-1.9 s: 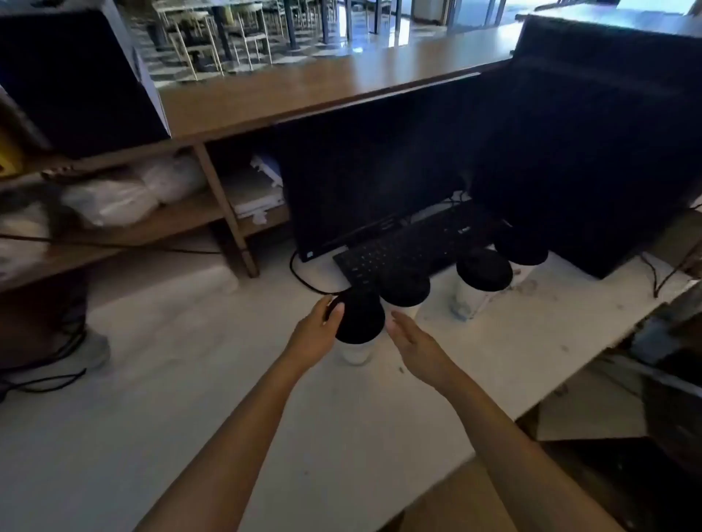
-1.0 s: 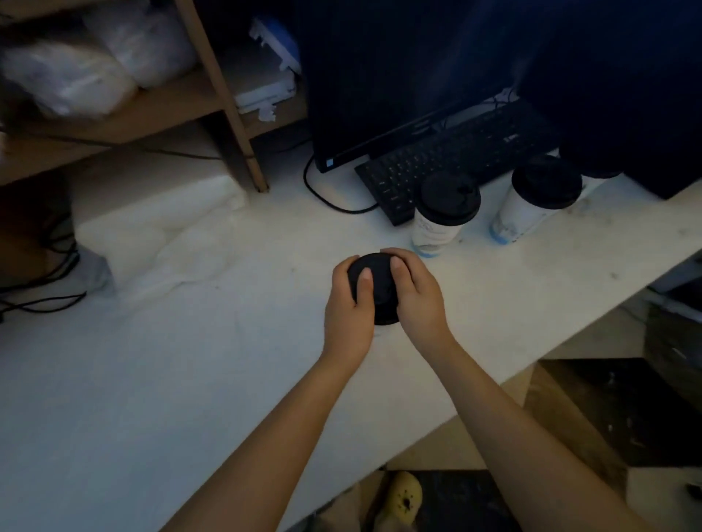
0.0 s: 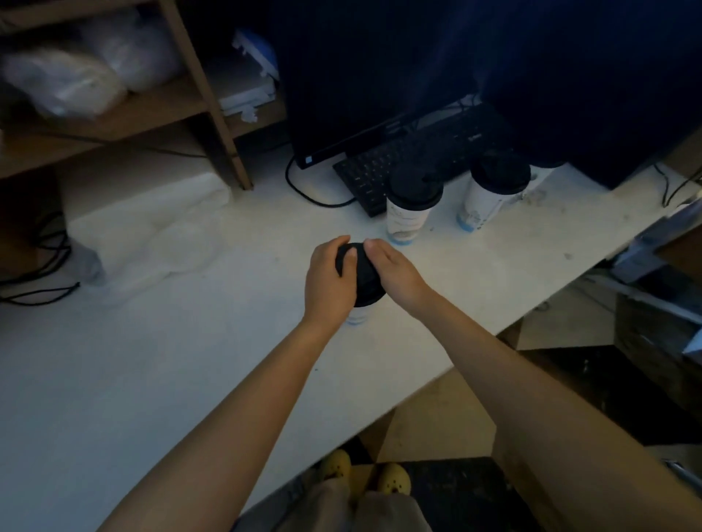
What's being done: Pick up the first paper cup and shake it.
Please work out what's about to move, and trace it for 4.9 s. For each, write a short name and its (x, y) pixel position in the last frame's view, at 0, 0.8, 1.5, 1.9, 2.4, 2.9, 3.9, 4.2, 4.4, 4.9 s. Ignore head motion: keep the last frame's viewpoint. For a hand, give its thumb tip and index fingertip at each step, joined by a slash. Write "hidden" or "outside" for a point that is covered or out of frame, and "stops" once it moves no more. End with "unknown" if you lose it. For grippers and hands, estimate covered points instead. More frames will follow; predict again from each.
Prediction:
white paper cup with black lid: (359, 284) (365, 300) (365, 298) (364, 293) (356, 293) (355, 295) (358, 292) (367, 254) (379, 204) (423, 119)
left hand: (349, 247)/(345, 233) (403, 253)/(395, 230) (398, 263)/(392, 249) (394, 261)/(374, 245) (400, 251)/(385, 229) (389, 263)/(389, 237) (397, 275)/(368, 234) (406, 250)/(380, 204) (411, 173)/(393, 130) (443, 103)/outside
right hand: (366, 240)/(355, 252) (380, 333)/(380, 283) (344, 325)/(363, 264) (337, 325)/(366, 279) (340, 326)/(365, 267) (341, 329)/(357, 265) (340, 325)/(358, 278) (351, 292)/(368, 249) (402, 209)/(390, 203) (461, 84)/(437, 131)

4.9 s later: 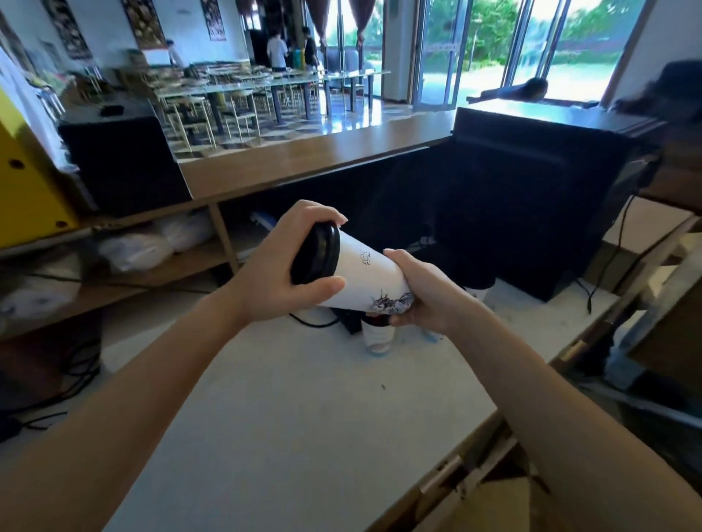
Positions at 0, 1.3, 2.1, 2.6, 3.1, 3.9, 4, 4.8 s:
white paper cup with black lid: (353, 272) (362, 208) (363, 210) (361, 210) (375, 177) (394, 183) (393, 188) (384, 164)
left hand: (348, 272)/(347, 219) (289, 172)/(326, 171) (352, 237)/(334, 160) (334, 214)/(319, 184) (376, 222)/(348, 177) (394, 222)/(379, 186) (392, 225)/(380, 190) (367, 146)/(364, 163)
right hand: (379, 250)/(371, 274) (403, 174)/(399, 190) (405, 185)/(390, 203) (400, 213)/(407, 171) (381, 156)/(391, 137) (380, 171)/(407, 143) (380, 175)/(407, 149) (417, 159)/(428, 191)

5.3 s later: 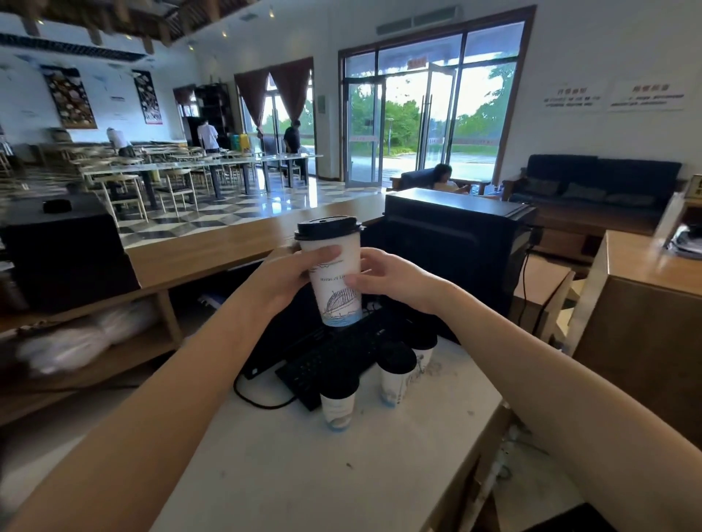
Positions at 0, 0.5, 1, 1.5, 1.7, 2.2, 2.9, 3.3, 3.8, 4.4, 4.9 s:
white paper cup with black lid: (333, 271) (317, 254) (262, 241) (219, 213) (219, 226) (217, 225) (209, 224) (204, 236) (203, 312) (230, 417) (229, 425)
left hand: (341, 254)/(340, 240) (319, 245)/(307, 223) (265, 234)/(254, 219) (228, 200)/(216, 196) (220, 216)/(208, 210) (221, 216)/(205, 209) (213, 217)/(196, 208) (206, 225)/(189, 215) (205, 311)/(181, 290) (235, 428)/(211, 404) (245, 464)/(232, 465)
right hand: (344, 281)/(341, 262) (314, 269)/(322, 240) (260, 254)/(266, 232) (223, 224)/(220, 209) (222, 234)/(217, 221) (220, 233)/(222, 225) (212, 234)/(214, 222) (208, 243)/(210, 232) (206, 328)/(212, 302) (238, 439)/(237, 402) (277, 450)/(279, 436)

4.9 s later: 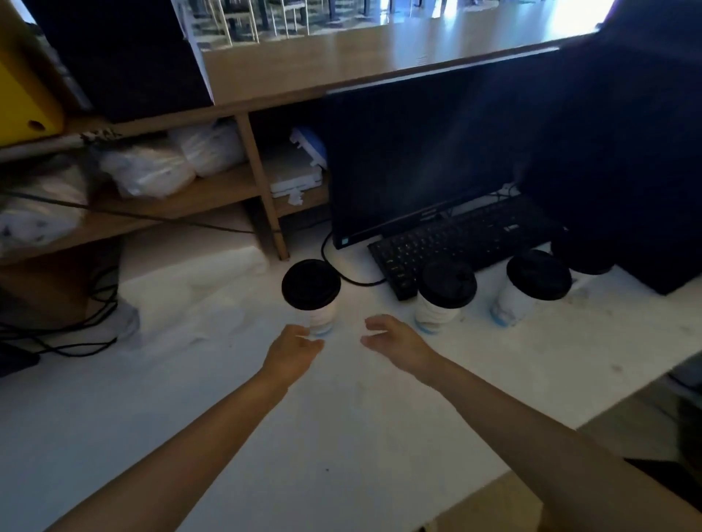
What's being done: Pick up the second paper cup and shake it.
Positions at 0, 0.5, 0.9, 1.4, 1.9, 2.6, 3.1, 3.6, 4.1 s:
white paper cup with black lid: (443, 295) (445, 298) (432, 311) (433, 325) (434, 321) (429, 338) (429, 343) (428, 335) (423, 331)
left hand: (324, 341)/(311, 335) (428, 269)/(420, 262) (415, 277)/(422, 275) (432, 265)/(425, 260) (425, 282)/(425, 277) (472, 300)/(463, 283) (474, 312)/(465, 300) (461, 293)/(451, 293) (450, 293)/(431, 281)
right hand: (359, 338)/(364, 322) (474, 280)/(461, 273) (449, 271)/(431, 281) (457, 310)/(454, 314) (447, 284)/(431, 292) (437, 364)/(436, 326) (419, 362)/(418, 316) (422, 363)/(434, 319) (407, 359)/(423, 312)

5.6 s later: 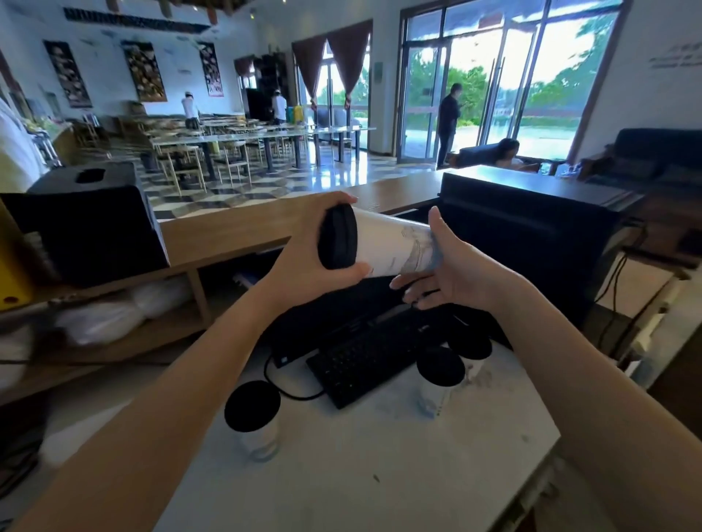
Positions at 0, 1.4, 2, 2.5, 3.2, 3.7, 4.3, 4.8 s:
white paper cup with black lid: (378, 241) (390, 251) (389, 229) (389, 231) (402, 248) (403, 215) (335, 385) (319, 433)
left hand: (371, 263)/(357, 201) (373, 258)/(352, 217) (396, 268)/(373, 228) (400, 264)/(376, 243) (392, 227)/(392, 241) (423, 229)/(407, 188) (348, 401)/(327, 369) (328, 456)/(306, 417)
right hand: (427, 212)/(391, 264) (421, 269)/(425, 225) (378, 205)/(396, 191) (370, 212)/(397, 193) (437, 243)/(427, 253) (396, 258)/(407, 218) (334, 423)/(341, 383) (320, 474)/(329, 429)

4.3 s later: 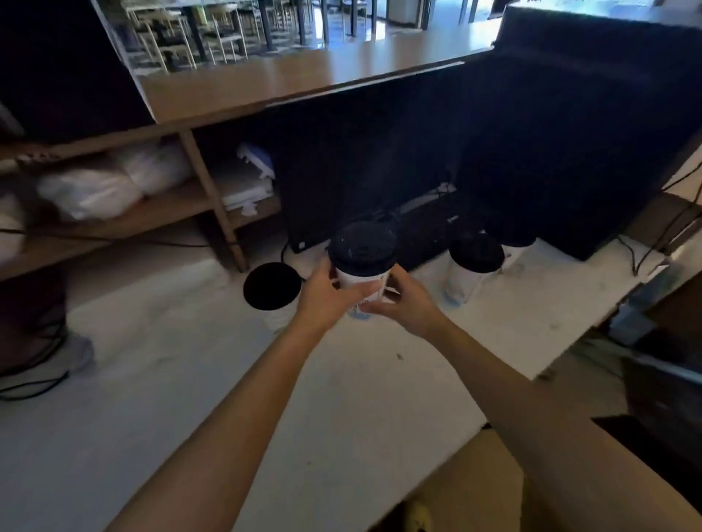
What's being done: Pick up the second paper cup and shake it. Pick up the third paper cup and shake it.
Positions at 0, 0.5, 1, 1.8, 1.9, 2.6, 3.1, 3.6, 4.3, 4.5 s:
white paper cup with black lid: (363, 267) (343, 316) (349, 311) stops
white paper cup with black lid: (472, 267) (472, 267) (472, 267) (457, 281) (458, 285) (450, 289) (452, 296) (460, 299) (454, 295) (454, 295)
left hand: (377, 284)/(352, 251) (353, 337)/(328, 302) (437, 280)/(422, 270) (440, 248)/(447, 250) (447, 242)/(440, 243) (435, 260)/(435, 256) (456, 249)/(441, 250) (482, 266)/(468, 259) (473, 259)/(455, 257) (481, 265)/(472, 261)
right hand: (360, 306)/(368, 267) (344, 353)/(352, 315) (506, 255)/(496, 265) (471, 252)/(458, 254) (477, 267)/(468, 262) (450, 255)/(438, 264) (478, 269)/(459, 269) (448, 320)/(437, 282) (438, 322)/(449, 285) (445, 321)/(445, 277)

